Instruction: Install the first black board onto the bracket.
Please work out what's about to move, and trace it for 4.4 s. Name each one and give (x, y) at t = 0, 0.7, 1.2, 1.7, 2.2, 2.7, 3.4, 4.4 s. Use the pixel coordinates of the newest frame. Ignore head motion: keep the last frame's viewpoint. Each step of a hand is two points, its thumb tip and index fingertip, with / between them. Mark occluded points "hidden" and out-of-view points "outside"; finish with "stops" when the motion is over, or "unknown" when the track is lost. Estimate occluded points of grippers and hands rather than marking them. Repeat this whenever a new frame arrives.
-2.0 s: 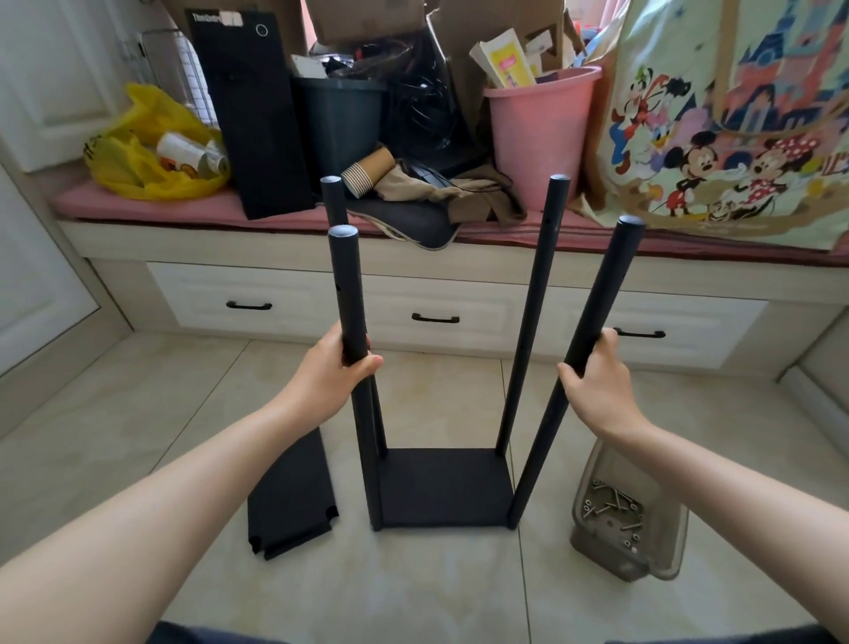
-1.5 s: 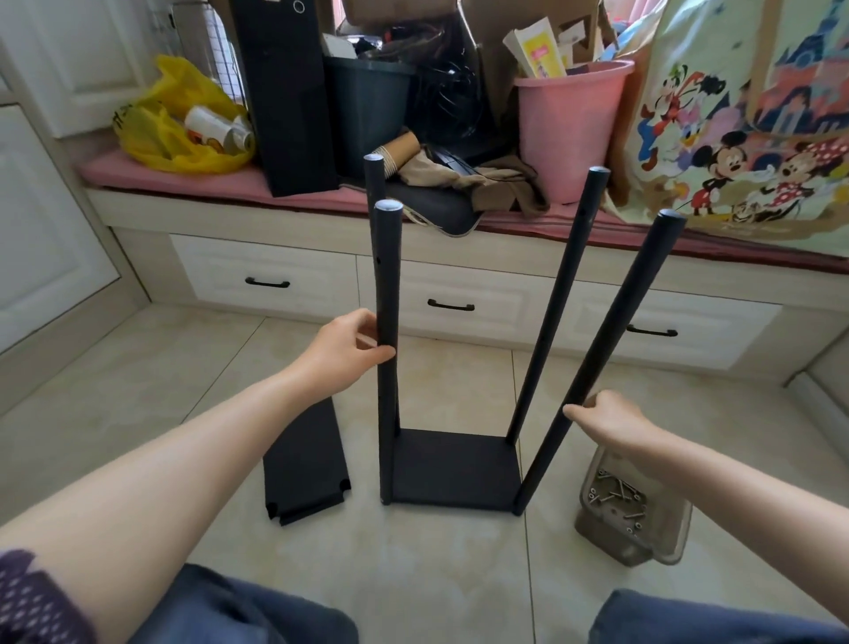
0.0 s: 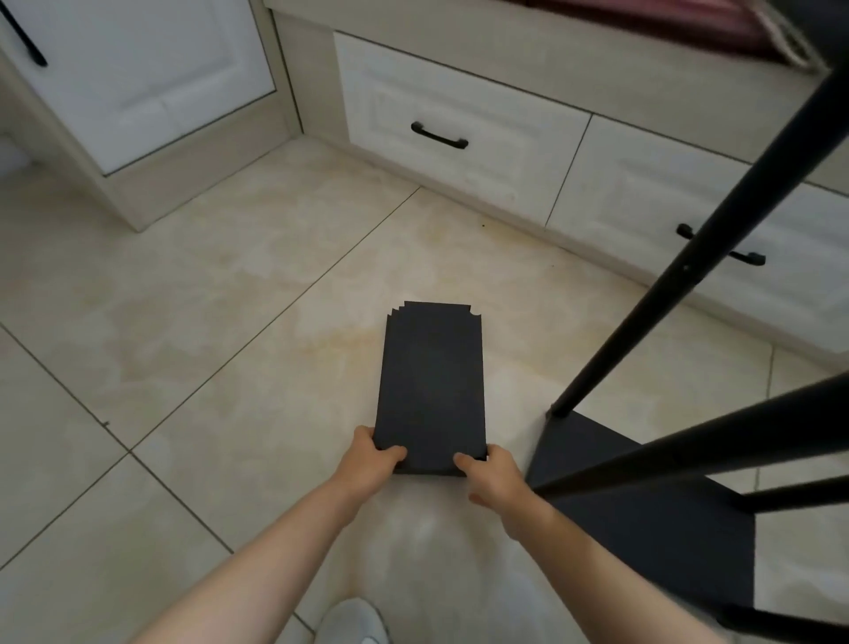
black notched board: (431, 385) (420, 362) (604, 332) hidden hidden hidden hidden hidden
left hand: (400, 450)/(385, 442) (348, 421)/(359, 422) (181, 128)/(253, 178) unknown
right hand: (455, 451)/(463, 454) (479, 389)/(503, 384) unknown

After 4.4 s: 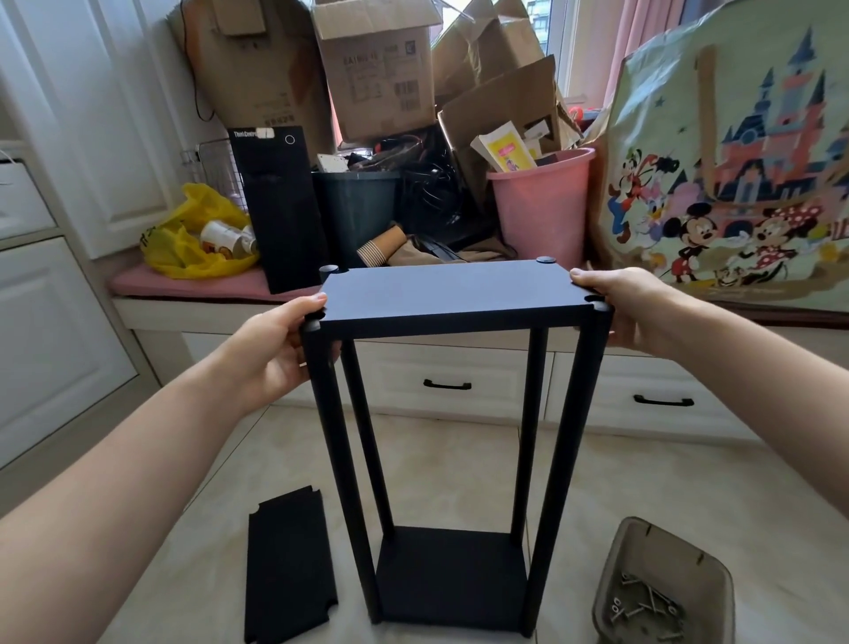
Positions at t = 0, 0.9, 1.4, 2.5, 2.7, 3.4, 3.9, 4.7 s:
black notched board: (454, 296) (452, 299) (450, 306) (452, 339) (452, 345) (447, 341) (449, 366) (452, 372)
left hand: (329, 297)/(337, 309) (329, 307)/(344, 320) (326, 319)/(340, 325) (326, 345)/(339, 360) (327, 355)/(338, 371) (323, 347)/(343, 358) (332, 372)/(345, 384) (329, 373)/(341, 379)
right hand: (564, 273)/(567, 288) (565, 272)/(565, 296) (563, 279)/(558, 295) (563, 325)/(554, 335) (562, 326)/(549, 337) (563, 330)/(548, 340) (560, 354)/(558, 366) (566, 377)/(559, 381)

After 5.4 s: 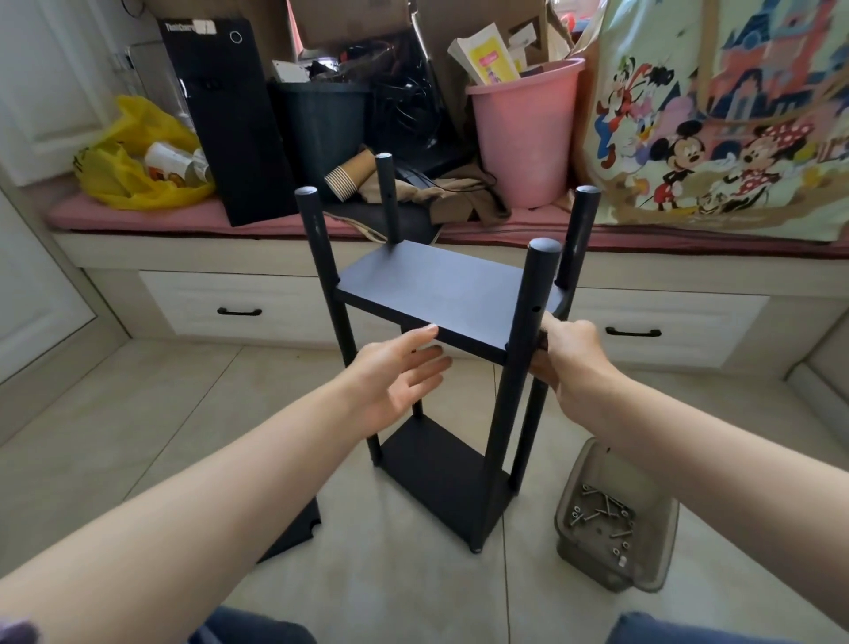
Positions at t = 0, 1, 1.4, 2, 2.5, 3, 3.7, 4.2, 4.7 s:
black four-post bracket: (448, 385) (461, 387) (461, 387) (461, 387) (461, 387) (461, 387) (429, 392) (425, 394) (421, 392)
black notched board: (444, 295) (452, 308) (450, 326) (451, 341) (448, 359) (449, 368) (404, 374) stops
left hand: (437, 333)/(434, 341) (468, 344)/(464, 336) (468, 367)/(461, 355) (466, 382)/(458, 367) (465, 398)/(457, 385) (464, 408)/(452, 393) (421, 414)/(419, 409) (443, 425)/(454, 423) (443, 424)/(449, 425)
right hand: (534, 313)/(526, 326) (541, 335)/(537, 337) (536, 358)/(533, 359) (532, 374)/(526, 373) (526, 394)/(523, 392) (522, 404)/(517, 401) (480, 403)/(487, 401) (480, 403)/(486, 403) (558, 492)/(569, 497)

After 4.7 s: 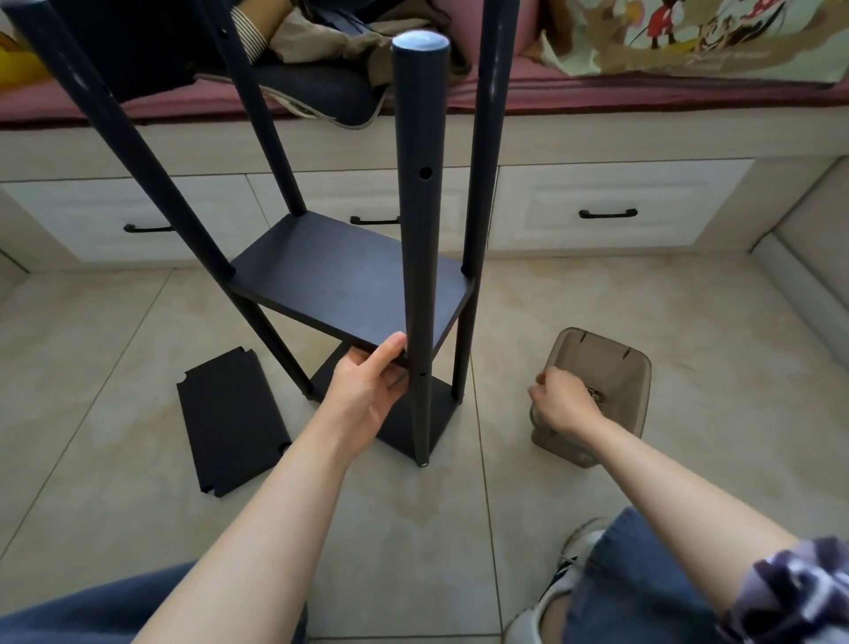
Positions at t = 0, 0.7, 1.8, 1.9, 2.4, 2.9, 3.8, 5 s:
translucent plastic hardware tub: (593, 396) (561, 413) (517, 453) stops
right hand: (534, 387)/(544, 391) (528, 461)/(520, 464) (492, 473)/(488, 445) (488, 472)/(487, 436) (476, 467)/(482, 457) (496, 455)/(489, 454) (437, 403)/(430, 383) (420, 391)/(426, 385)

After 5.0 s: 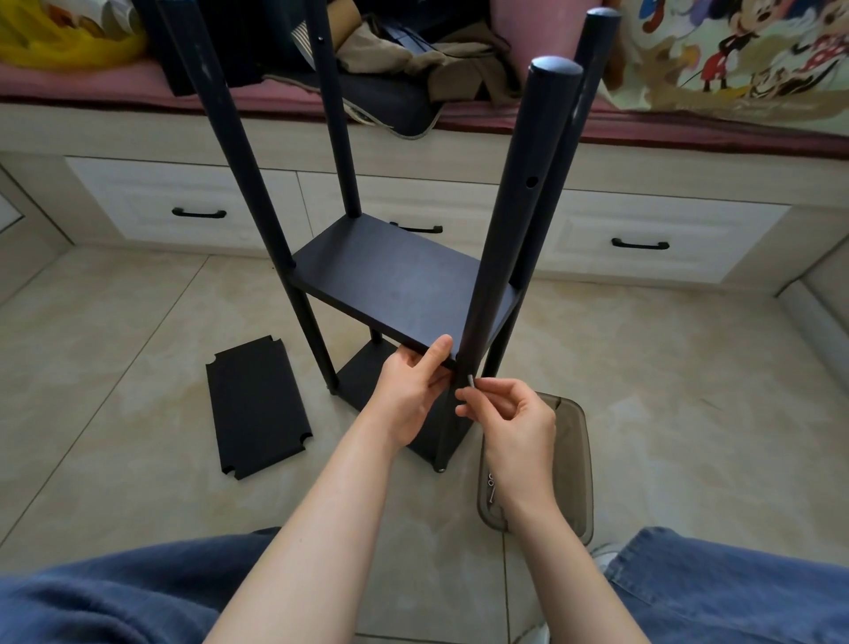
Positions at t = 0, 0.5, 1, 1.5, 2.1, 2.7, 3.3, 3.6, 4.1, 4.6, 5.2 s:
left hand: (447, 337)/(451, 340) (446, 336)/(452, 339) (447, 336)/(451, 340) (446, 336)/(450, 340) (446, 337)/(450, 341) (448, 339)/(449, 341) (448, 339)/(449, 341) (448, 338)/(450, 340) (442, 351)/(441, 349) (485, 386)/(467, 325) (480, 372)/(480, 296)
right hand: (468, 390)/(474, 384) (470, 387)/(473, 385) (472, 387)/(473, 385) (467, 384)/(470, 382) (467, 377)/(473, 386) (475, 382)/(474, 382) (475, 379)/(473, 381) (472, 377)/(474, 383) (470, 378)/(480, 315) (471, 374)/(478, 318) (492, 305)/(477, 305)

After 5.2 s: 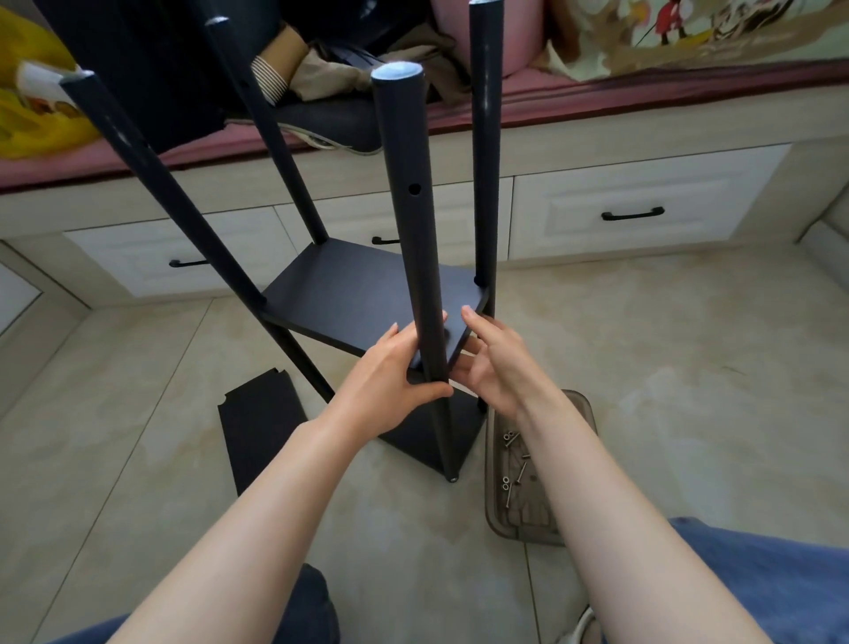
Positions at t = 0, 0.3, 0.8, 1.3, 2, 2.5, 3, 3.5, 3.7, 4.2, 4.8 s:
black four-post bracket: (393, 316) (392, 316) (394, 316) (394, 317) (399, 322) (399, 323) (392, 317) (353, 296) (336, 296) (279, 308) (272, 374)
black notched board: (370, 299) (370, 298) (370, 297) (372, 300) (387, 302) (387, 303) (373, 299) (330, 272) (310, 269) (257, 249) (210, 376)
left hand: (450, 384)/(440, 306) (450, 384)/(439, 311) (451, 383)/(451, 333) (450, 386)/(446, 335) (453, 383)/(450, 336) (454, 383)/(451, 334) (451, 379)/(445, 331) (405, 328)/(398, 287) (375, 324)/(375, 291) (278, 268)/(269, 246) (214, 348)/(218, 352)
right hand: (457, 313)/(447, 313) (448, 321)/(446, 302) (468, 325)/(457, 322) (521, 482)/(516, 480) (516, 481)/(509, 475) (512, 470)/(514, 465) (497, 378)/(493, 384) (429, 346)/(419, 368) (403, 334)/(394, 354) (339, 290)/(339, 306) (307, 305)/(310, 310)

